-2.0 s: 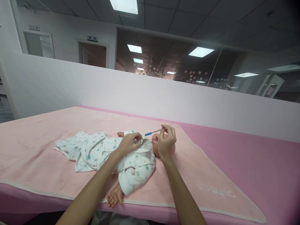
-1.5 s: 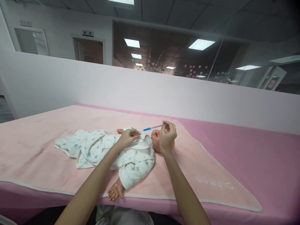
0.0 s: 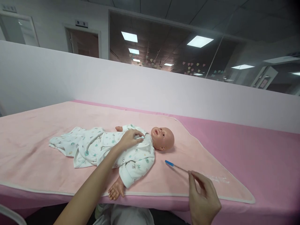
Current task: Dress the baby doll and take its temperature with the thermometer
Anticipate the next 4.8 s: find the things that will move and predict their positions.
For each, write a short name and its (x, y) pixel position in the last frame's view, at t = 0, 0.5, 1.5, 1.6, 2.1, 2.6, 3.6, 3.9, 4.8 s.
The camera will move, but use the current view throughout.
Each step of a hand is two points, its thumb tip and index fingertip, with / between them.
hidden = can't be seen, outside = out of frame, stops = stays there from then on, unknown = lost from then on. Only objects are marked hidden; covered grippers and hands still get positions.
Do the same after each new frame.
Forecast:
left hand: (143, 139)/(145, 137) (142, 138)/(144, 137) (142, 134)/(143, 138) (142, 134)/(143, 138) (143, 134)/(142, 140) (142, 138)/(146, 137) (141, 138)/(143, 138) (140, 136)/(141, 138) (139, 133)/(140, 136)
right hand: (191, 174)/(192, 173) (178, 163)/(177, 161) (146, 139)/(144, 142) (145, 139)/(143, 142) (145, 137)/(142, 138) (145, 137)/(143, 137) (147, 139)/(142, 139) (146, 139)/(143, 139) (145, 139)/(142, 138)

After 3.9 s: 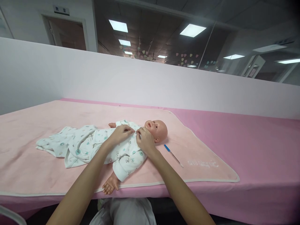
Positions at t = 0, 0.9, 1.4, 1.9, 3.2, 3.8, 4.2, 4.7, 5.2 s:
white patterned baby onesie: (99, 144) (92, 145) (93, 151) (92, 154) (92, 154) (82, 158) (85, 159) stops
left hand: (133, 131)/(134, 133) (131, 128)/(133, 130) (123, 137)/(124, 134) (122, 138)/(123, 137) (124, 139)/(125, 136) (108, 143)/(111, 137) (109, 142)/(112, 139) (107, 142)/(111, 139) (106, 141)/(111, 139)
right hand: (139, 133)/(136, 134) (138, 134)/(135, 133) (127, 135)/(124, 133) (126, 135)/(124, 135) (129, 134)/(126, 135) (114, 139)/(113, 139) (114, 138)/(114, 139) stops

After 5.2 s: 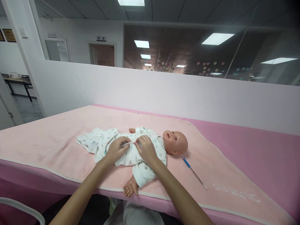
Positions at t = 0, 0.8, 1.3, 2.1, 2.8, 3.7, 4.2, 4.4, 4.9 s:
thermometer with blue end: (195, 174) (195, 174) (195, 174) (195, 174) (159, 136) (145, 128) (158, 124) (157, 127) (159, 130)
left hand: (128, 145)/(132, 144) (130, 146)/(133, 144) (131, 147)/(133, 144) (130, 144)/(132, 141) (148, 132)/(150, 130) (135, 127)/(136, 126) (138, 130)/(140, 129) (140, 129)/(143, 130) (146, 135)/(148, 134)
right hand: (135, 143)/(136, 144) (137, 142)/(135, 143) (137, 142)/(135, 143) (196, 179)/(200, 177) (169, 139)/(167, 141) (154, 128)/(149, 129) (157, 117)/(150, 123) (155, 120)/(153, 126) (157, 124)/(155, 131)

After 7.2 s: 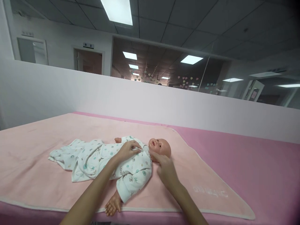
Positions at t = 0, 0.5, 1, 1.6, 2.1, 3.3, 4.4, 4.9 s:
white patterned baby onesie: (106, 160) (106, 161) (106, 161) (105, 161) (105, 162) (104, 161) (112, 167) (113, 167)
left hand: (141, 151)/(143, 151) (140, 149)/(142, 150) (139, 146)/(141, 150) (130, 144)/(135, 144) (125, 153)/(129, 153) (128, 152)/(128, 152) (114, 157)/(118, 155) (114, 157)/(117, 156)
right hand: (160, 164)/(149, 151) (145, 151)/(139, 145) (142, 153)/(137, 145) (143, 152)/(136, 146) (135, 153)/(133, 151) (136, 153)/(134, 154) stops

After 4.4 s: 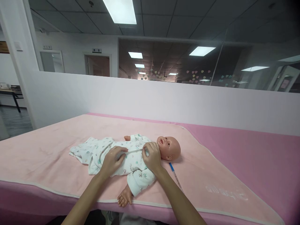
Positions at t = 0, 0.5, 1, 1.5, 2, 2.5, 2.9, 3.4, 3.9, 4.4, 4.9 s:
thermometer with blue end: (175, 176) (175, 176) (175, 176) (175, 176) (175, 176) (181, 174) (161, 144) hidden hidden hidden hidden
white patterned baby onesie: (123, 162) (123, 162) (125, 159) (124, 160) (124, 161) (117, 156) (118, 156) (118, 154) (117, 157) stops
left hand: (124, 153)/(128, 151) (124, 154)/(126, 153) (127, 154)/(130, 151) (127, 153)/(130, 154) (129, 150)/(133, 150) (148, 148)/(148, 145) (142, 138)/(141, 144) (144, 138)/(144, 144) (137, 134)/(135, 133) (138, 138)/(134, 141) (137, 140)/(135, 137)
right hand: (146, 150)/(144, 150) (146, 150)/(144, 150) (146, 149)/(144, 150) (146, 149)/(144, 150) (175, 180)/(176, 173) (191, 181)/(189, 181) (172, 146)/(168, 148) (150, 142)/(148, 142) (150, 143)/(147, 143) (148, 142)/(145, 143) (162, 134)/(158, 132)

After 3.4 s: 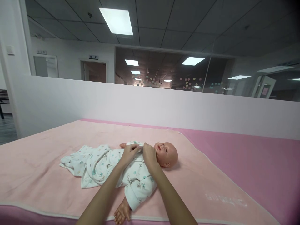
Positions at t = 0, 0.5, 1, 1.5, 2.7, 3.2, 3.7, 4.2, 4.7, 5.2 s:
left hand: (141, 145)/(142, 151) (134, 141)/(132, 140) (135, 145)/(130, 148) (134, 147)/(132, 144) (134, 147)/(132, 144) (134, 146)/(132, 144) (136, 148)/(131, 144) (137, 151)/(131, 143) (131, 142)/(127, 138) (141, 147)/(142, 148)
right hand: (148, 148)/(145, 148) (147, 150)/(145, 150) (145, 149)/(143, 150) (160, 140)/(155, 139) (171, 144)/(165, 144) (171, 142)/(169, 139) (170, 143)/(166, 145) (170, 143)/(166, 144) (175, 140)/(172, 143) (138, 160)/(136, 163)

